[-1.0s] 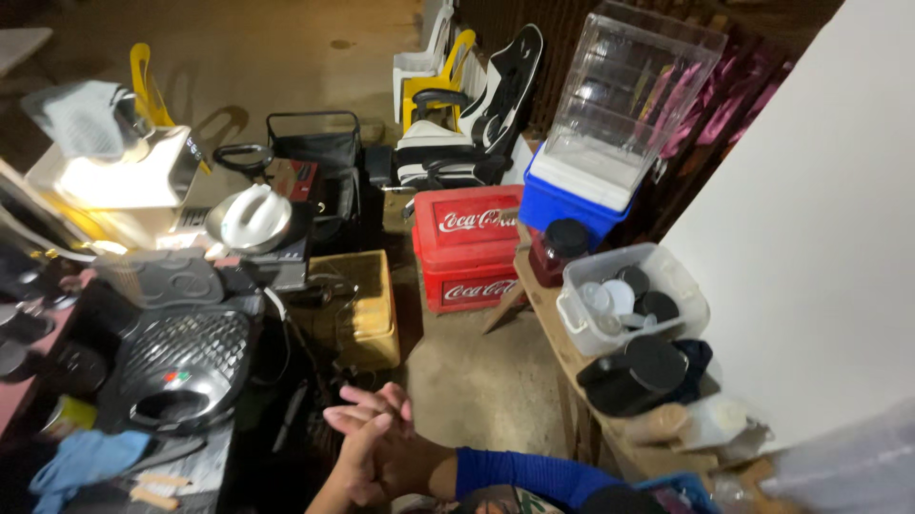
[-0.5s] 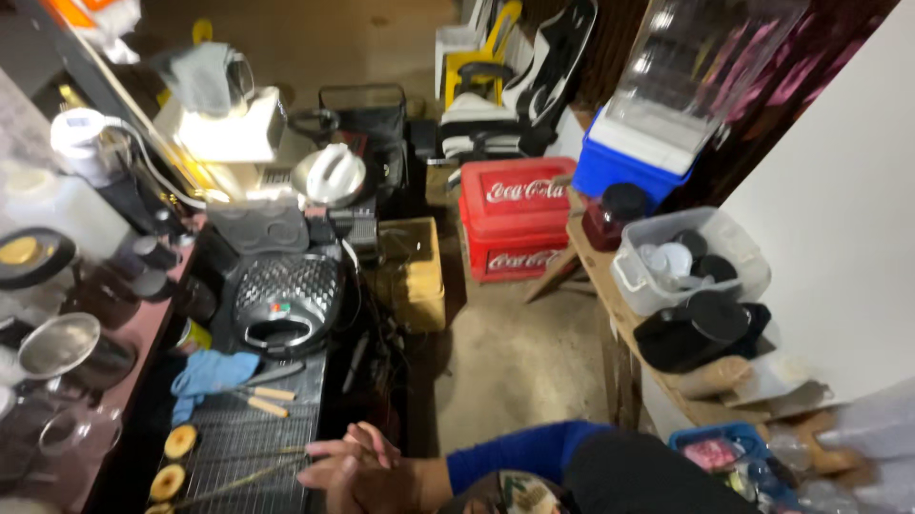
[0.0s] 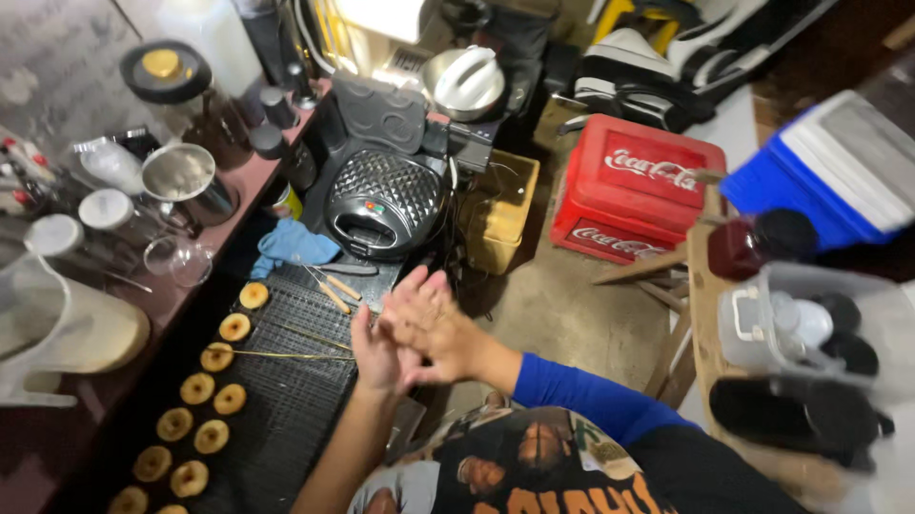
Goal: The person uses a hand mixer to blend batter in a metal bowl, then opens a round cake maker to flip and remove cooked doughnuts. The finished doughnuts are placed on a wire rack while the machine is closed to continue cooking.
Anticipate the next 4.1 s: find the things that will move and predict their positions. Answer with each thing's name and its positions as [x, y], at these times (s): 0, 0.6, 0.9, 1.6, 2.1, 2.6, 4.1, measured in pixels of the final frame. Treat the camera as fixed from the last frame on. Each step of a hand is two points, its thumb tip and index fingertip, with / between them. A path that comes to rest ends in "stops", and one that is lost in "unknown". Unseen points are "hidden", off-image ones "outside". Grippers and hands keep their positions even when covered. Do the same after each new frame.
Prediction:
left hand: [361, 305]/[420, 271] [444, 205]/[451, 214] [449, 130]/[468, 151] [425, 54]/[437, 63] [425, 90]/[426, 101] [459, 171]/[394, 175] unknown
right hand: [406, 382]/[388, 330] [524, 241]/[519, 234] [533, 177]/[517, 169] [490, 78]/[478, 70] [452, 74]/[433, 64] [457, 163]/[390, 146] [447, 191]/[384, 186]

